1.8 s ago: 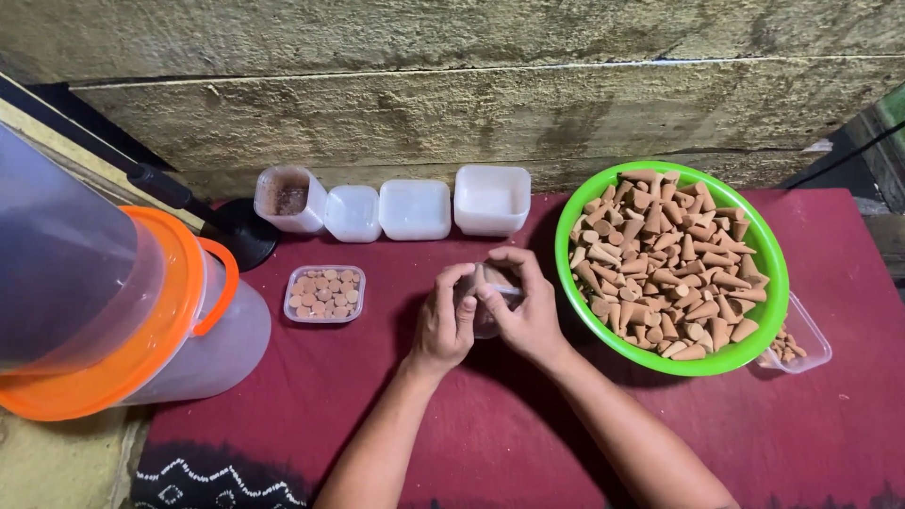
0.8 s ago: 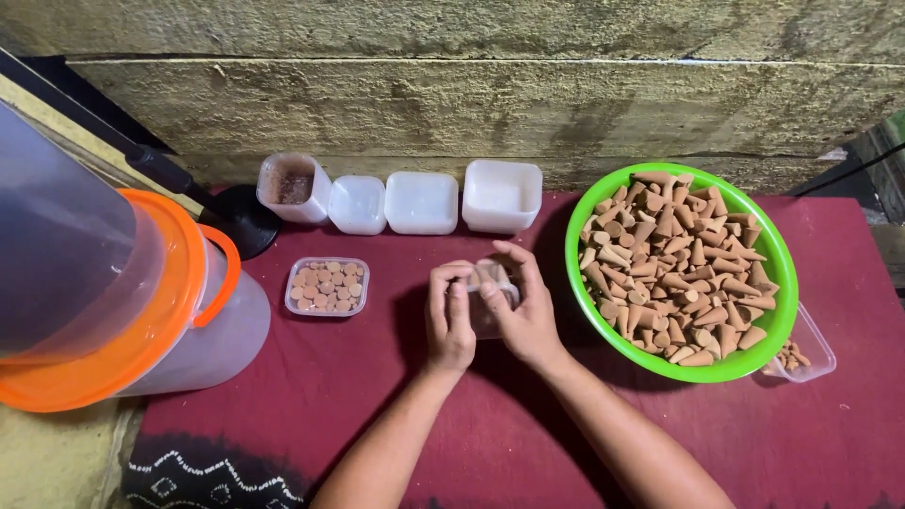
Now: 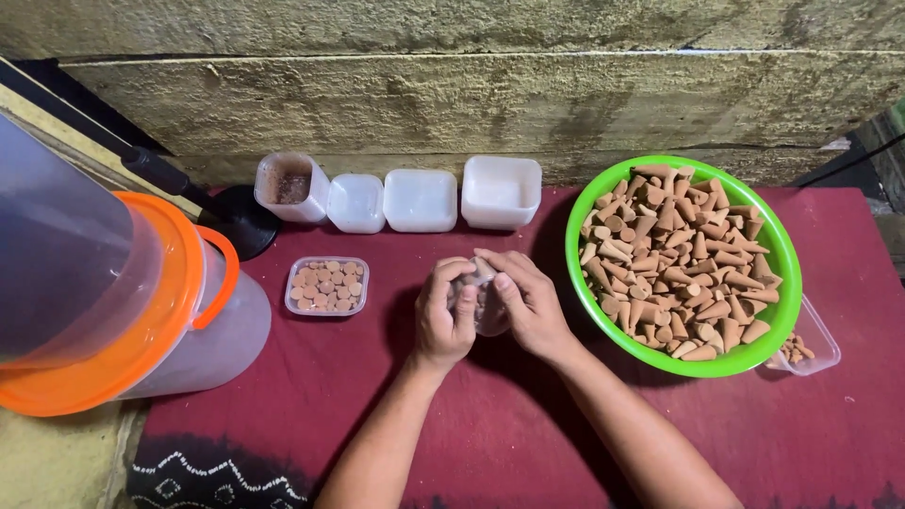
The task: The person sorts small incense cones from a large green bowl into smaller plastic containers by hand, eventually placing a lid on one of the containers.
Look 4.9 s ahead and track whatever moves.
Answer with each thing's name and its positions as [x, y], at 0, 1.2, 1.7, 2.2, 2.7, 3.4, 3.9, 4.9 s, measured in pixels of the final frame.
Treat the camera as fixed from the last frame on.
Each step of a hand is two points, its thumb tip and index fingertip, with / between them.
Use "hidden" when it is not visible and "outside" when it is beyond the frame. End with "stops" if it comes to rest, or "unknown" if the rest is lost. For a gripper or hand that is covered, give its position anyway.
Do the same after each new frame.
clear lidded container of incense cones: [485, 297] [488, 291] [485, 290] [483, 300] [478, 265] [477, 287] [488, 267] [485, 270]
left hand: [467, 284]/[472, 266] [483, 290]/[474, 274] [450, 289]/[459, 278] [450, 272]/[467, 253] [416, 265]/[435, 238] [447, 279]/[460, 248] [455, 276]/[451, 238] [428, 257]/[454, 252]
right hand: [499, 272]/[474, 252] [490, 286]/[514, 239] [515, 268]/[521, 231] [511, 266]/[498, 233] [505, 266]/[512, 229] [491, 286]/[505, 271] [495, 277]/[502, 245] [485, 300]/[511, 218]

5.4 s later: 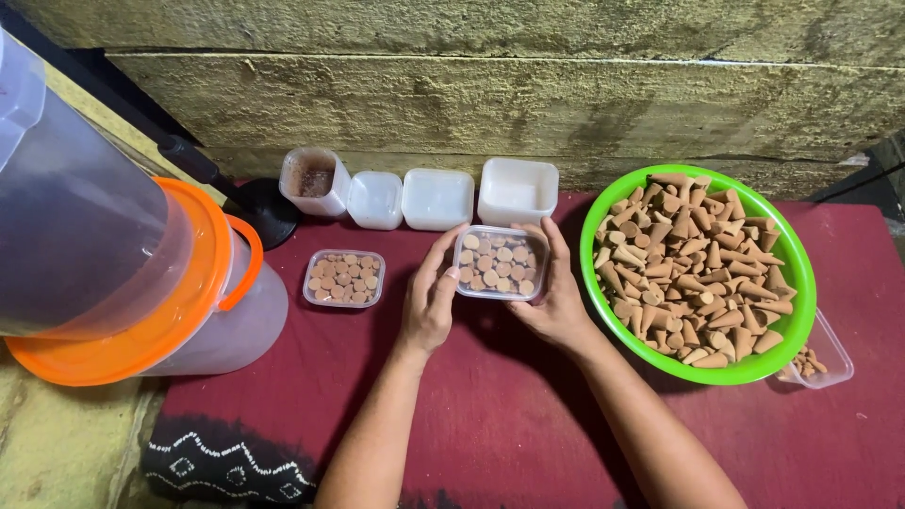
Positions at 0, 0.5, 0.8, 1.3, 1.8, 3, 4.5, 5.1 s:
clear lidded container of incense cones: [499, 264] [494, 269] [448, 308] [334, 343] [326, 341] stops
empty clear plastic container: [519, 188] [519, 188] [519, 188] [519, 188] [519, 188] [519, 188] [521, 193] [549, 176]
left hand: [452, 270]/[464, 223] [447, 262]/[456, 240] [438, 344]/[412, 291] [312, 383]/[284, 337] [311, 381]/[268, 330] [281, 376]/[260, 342] [527, 223]/[501, 153] [507, 230]/[494, 153]
right hand: [502, 296]/[548, 214] [487, 304]/[514, 240] [457, 347]/[453, 283] [360, 371]/[337, 333] [360, 365]/[330, 343] [399, 377]/[367, 337] [543, 218]/[550, 216] [593, 207]/[588, 206]

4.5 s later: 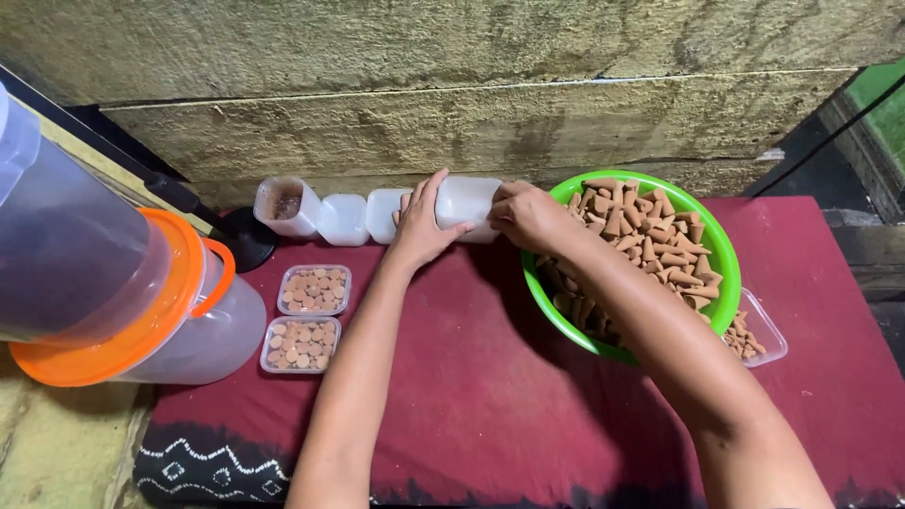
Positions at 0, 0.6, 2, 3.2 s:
empty clear plastic container: [470, 205] [476, 186] [469, 277] [464, 270]
left hand: [472, 230]/[446, 171] [449, 236]/[432, 170] [450, 246]/[479, 227] [439, 237]/[473, 223]
right hand: [493, 226]/[498, 224] [516, 210]/[510, 209] [456, 354]/[439, 337] [446, 352]/[446, 327]

